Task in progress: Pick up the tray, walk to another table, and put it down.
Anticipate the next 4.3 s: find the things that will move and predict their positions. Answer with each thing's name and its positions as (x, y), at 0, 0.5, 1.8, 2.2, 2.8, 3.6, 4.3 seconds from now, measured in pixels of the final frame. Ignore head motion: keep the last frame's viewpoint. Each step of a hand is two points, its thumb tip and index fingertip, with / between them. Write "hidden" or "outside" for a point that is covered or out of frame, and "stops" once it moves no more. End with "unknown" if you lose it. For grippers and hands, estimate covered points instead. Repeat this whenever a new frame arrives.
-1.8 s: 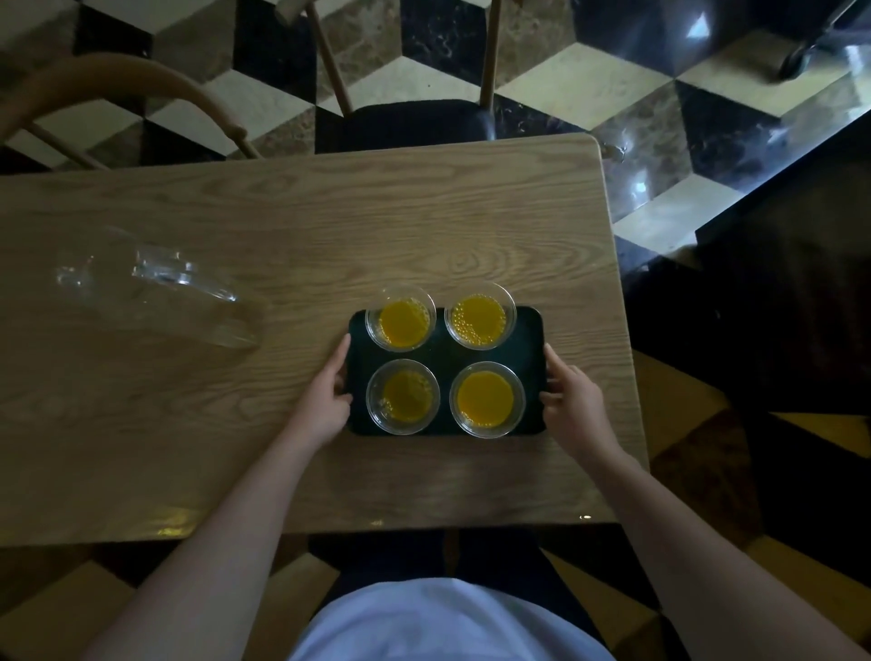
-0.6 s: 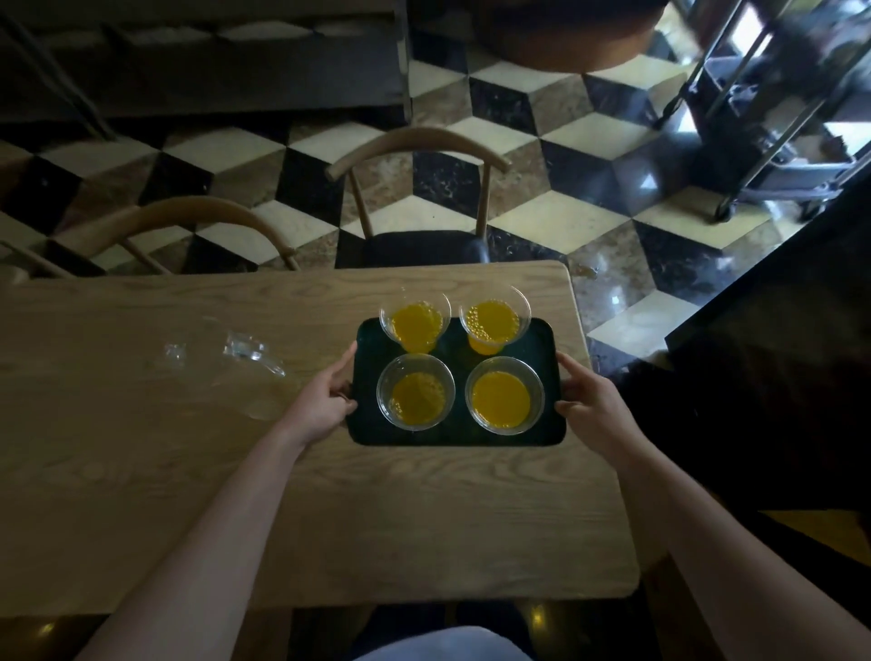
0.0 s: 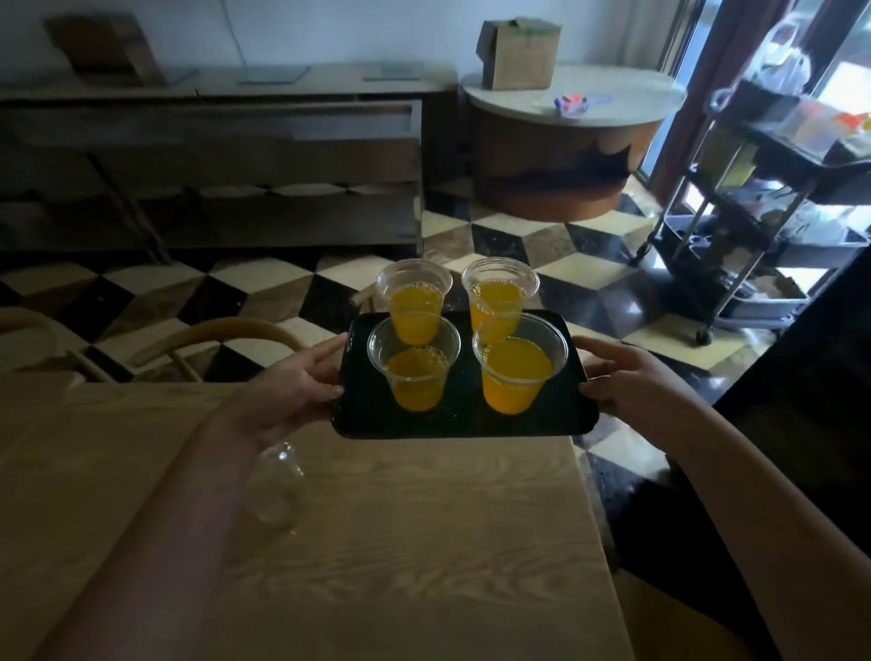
dark green tray with four cups of juice: (461, 373) (464, 265) (398, 74) (406, 80) (331, 128) hidden hidden
left hand: (344, 396)/(359, 339) (307, 284)/(335, 225) (170, 85)/(216, 23) (135, 91)/(187, 9) outside unknown
right hand: (587, 394)/(562, 345) (619, 283)/(590, 231) (600, 90)/(567, 34) (623, 100)/(586, 37) (637, 105)/(566, 40) outside unknown

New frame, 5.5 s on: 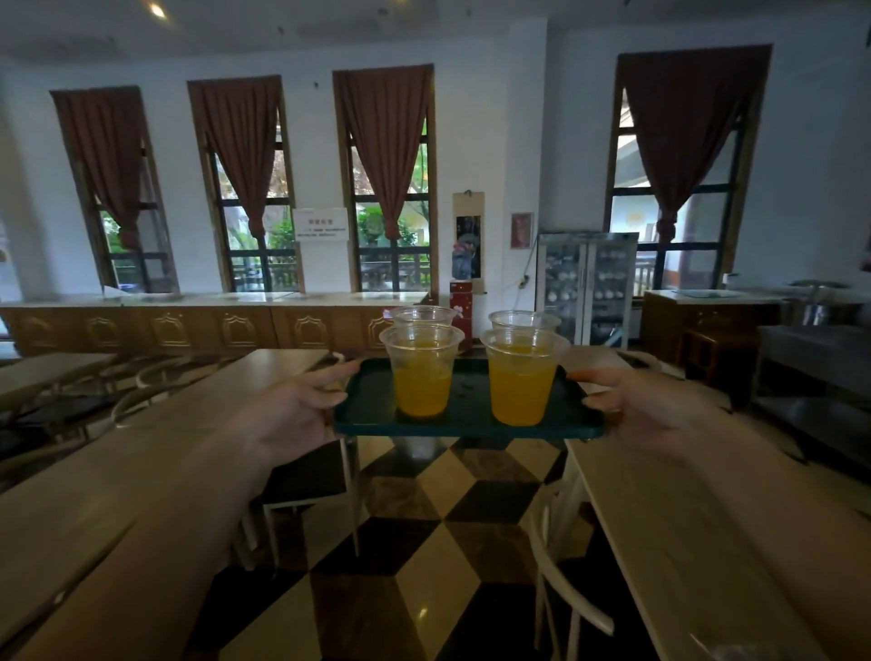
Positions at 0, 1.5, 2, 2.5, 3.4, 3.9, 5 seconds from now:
dark green tray with four cups of juice: (468, 395) (470, 291) (480, 283) (478, 274) (497, 267) (519, 263) (558, 262)
left hand: (347, 402)/(374, 375) (434, 288)/(439, 285) (449, 281)/(453, 278) (450, 273)/(456, 269) (474, 267)/(479, 264) (501, 262)/(505, 260) (546, 260)/(555, 257)
right hand: (587, 409)/(562, 376) (507, 296)/(505, 288) (512, 287)/(509, 281) (504, 277)/(503, 271) (518, 270)/(516, 264) (540, 265)/(539, 260) (566, 264)/(572, 260)

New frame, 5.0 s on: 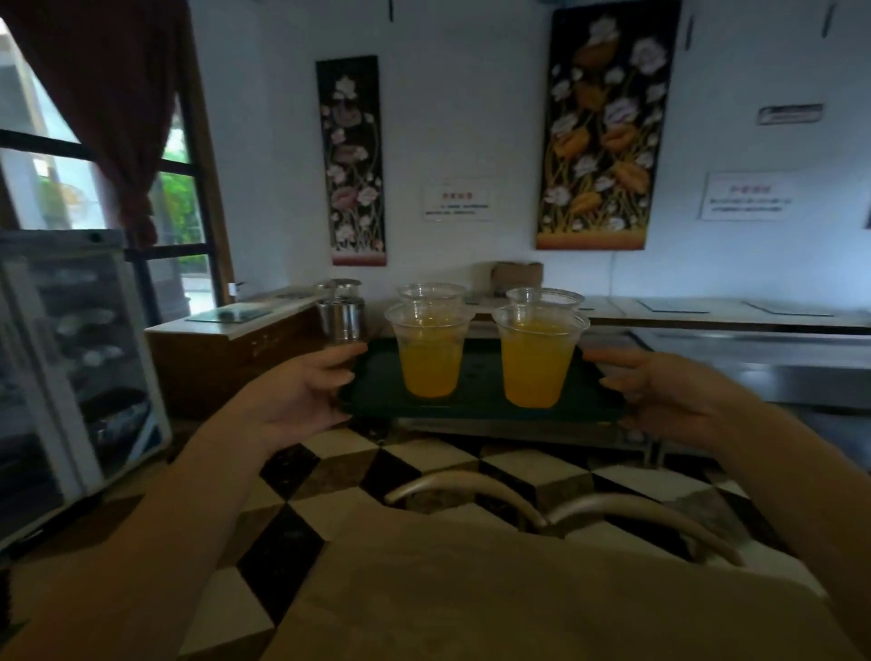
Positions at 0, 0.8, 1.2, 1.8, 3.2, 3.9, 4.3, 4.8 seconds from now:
dark green tray with four cups of juice: (479, 379) (607, 373) (638, 360) (620, 376) (578, 564) (571, 629) (564, 618) (560, 633)
left hand: (358, 384)/(377, 352) (488, 365)/(506, 341) (543, 356)/(551, 335) (539, 372)/(540, 352) (500, 573)/(507, 527) (499, 634)/(505, 584) (496, 625)/(495, 587) (491, 637)/(494, 593)
right hand: (605, 390)/(580, 358) (745, 398)/(715, 367) (755, 378)/(729, 353) (719, 392)/(697, 368) (664, 592)/(650, 561) outside/(635, 635) (640, 652)/(625, 620) outside/(624, 641)

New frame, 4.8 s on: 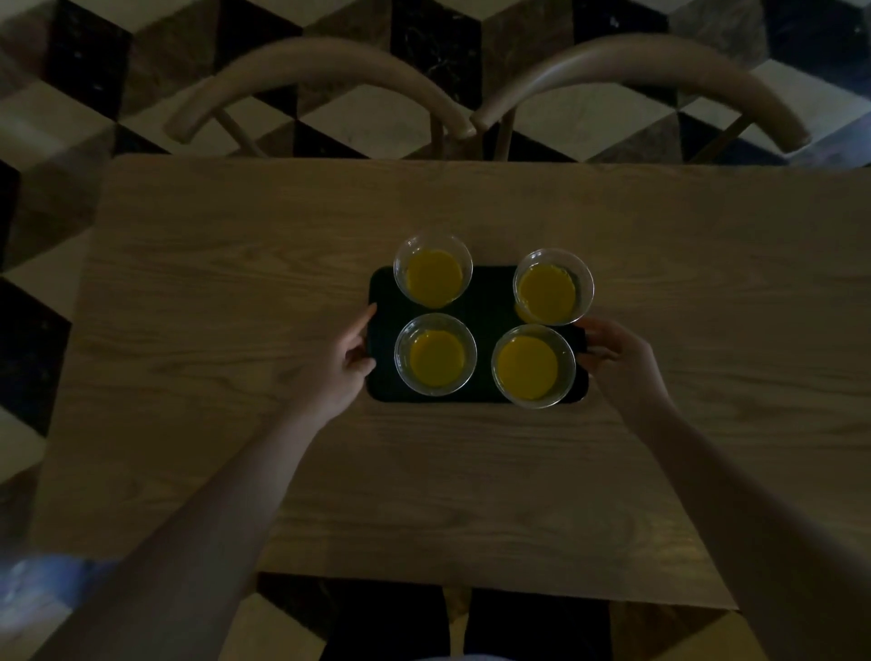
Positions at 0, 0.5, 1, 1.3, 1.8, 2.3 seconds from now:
dark green tray with four cups of juice: (476, 334) (477, 371) stops
left hand: (371, 359)/(372, 300) (371, 396)/(372, 339) (371, 397)/(373, 340) (377, 394)/(380, 336) (378, 396)/(375, 335) (375, 402)/(347, 375)
right hand: (580, 362)/(572, 324) (580, 401)/(572, 361) (579, 408)/(571, 369) (587, 409)/(579, 370) (586, 408)/(575, 371) (597, 423)/(597, 400)

